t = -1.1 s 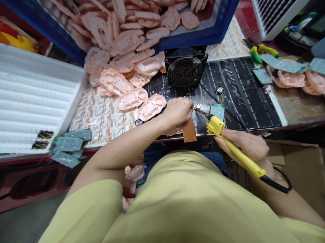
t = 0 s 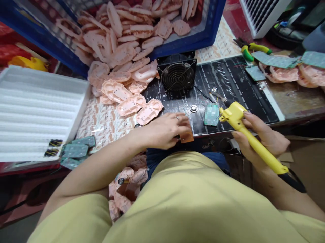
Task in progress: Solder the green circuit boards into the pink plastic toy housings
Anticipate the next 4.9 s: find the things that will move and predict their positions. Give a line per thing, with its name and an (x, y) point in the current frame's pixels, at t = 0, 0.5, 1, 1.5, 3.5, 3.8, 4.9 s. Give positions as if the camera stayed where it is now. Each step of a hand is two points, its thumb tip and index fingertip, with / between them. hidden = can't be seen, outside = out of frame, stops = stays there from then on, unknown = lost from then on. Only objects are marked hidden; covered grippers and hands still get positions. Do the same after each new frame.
yellow soldering gun: (244, 130) (231, 109) (248, 102) (226, 110) (200, 119) (185, 123) (184, 118)
green circuit board with brown back: (186, 134) (199, 116) (211, 105) (189, 115) hidden hidden hidden
left hand: (178, 137)/(190, 134) (194, 117)/(196, 113) (177, 123)/(179, 125) (161, 122)/(166, 116) (150, 117)/(151, 119) (150, 117)/(151, 120) (149, 116)/(151, 117)
right hand: (230, 132)/(248, 116) (205, 131)/(211, 118) (215, 112)/(236, 105) (196, 120)/(217, 115) (196, 124)/(196, 108) (184, 128)/(179, 120) (183, 123)/(177, 106)

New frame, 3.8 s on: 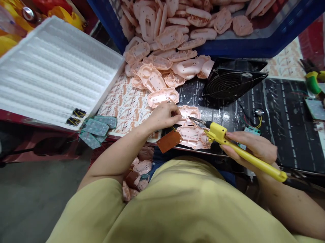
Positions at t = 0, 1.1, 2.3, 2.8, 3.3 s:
yellow soldering gun: (229, 142) (231, 137) (232, 134) (235, 129) (251, 135)
left hand: (180, 117)/(178, 119) (179, 115)/(179, 116) (180, 113)/(178, 114) (180, 113)/(179, 114) (182, 116)/(181, 105)
right hand: (221, 145)/(226, 138) (222, 139)/(231, 123) (224, 139)/(227, 134) (226, 135)/(229, 130) (238, 146)/(253, 130)

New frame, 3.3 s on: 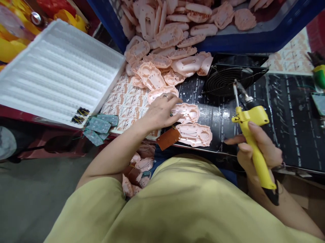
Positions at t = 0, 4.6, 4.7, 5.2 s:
yellow soldering gun: (249, 132) (302, 141) (294, 140) (269, 140)
pink plastic toy housing: (163, 93) (163, 93) (163, 93) (169, 103)
pink plastic toy housing: (151, 76) (151, 76) (151, 76) (157, 85)
left hand: (180, 114)/(180, 103) (113, 153)/(111, 142) (124, 133)/(126, 122) (170, 96)/(167, 87)
right hand: (236, 143)/(251, 126) (275, 143)/(280, 136) (269, 143)/(275, 136) (238, 144)/(253, 137)

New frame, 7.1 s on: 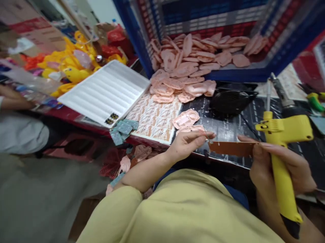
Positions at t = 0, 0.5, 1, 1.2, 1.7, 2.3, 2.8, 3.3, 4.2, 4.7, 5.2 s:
yellow soldering gun: (255, 148) (230, 145) (210, 136) (215, 141) (253, 155) (232, 155) (241, 157) (236, 162) (242, 157) (223, 152) (218, 148)
green circuit board with brown back: (232, 148) (177, 152) (162, 147) hidden hidden hidden hidden hidden hidden (170, 142) (170, 142)
pink plastic toy housing: (192, 130) (192, 130) (191, 136) (194, 135) (193, 138) stops
left hand: (209, 139)/(217, 137) (168, 128)/(176, 128) (186, 133)/(183, 133) (188, 135)/(189, 136) (188, 134)/(189, 136) (189, 133)/(189, 135) (188, 133)/(189, 135) (190, 136)/(189, 137) (190, 137)/(188, 139) (178, 125)/(180, 125) (118, 132)/(109, 138)

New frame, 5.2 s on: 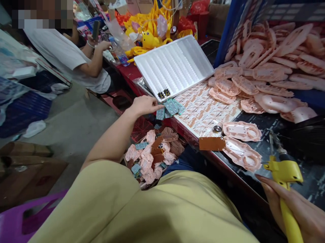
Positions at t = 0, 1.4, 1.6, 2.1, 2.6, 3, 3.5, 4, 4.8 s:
yellow soldering gun: (283, 188) (273, 142) (301, 159) outside (295, 192) (313, 202) (312, 200) (306, 192) outside
green circuit board with brown back: (160, 113) (206, 116) (217, 125) (224, 125) (225, 126) (225, 126) (226, 125) hidden hidden
pink plastic toy housing: (242, 131) (246, 136) (254, 141) (257, 142) stops
left hand: (164, 106)/(154, 107) (236, 114)/(232, 116) (244, 131)/(244, 134) (246, 136)/(243, 136) (245, 137)/(242, 136) (244, 137)/(242, 136) (247, 135)/(246, 136) stops
right hand: (267, 188)/(266, 177) (257, 147)/(259, 142) (271, 160)/(276, 155) (321, 208)/outside (279, 188)/(292, 190) (292, 197)/(311, 201) (289, 192)/(324, 190) (286, 185)/(309, 184) (300, 189)/outside

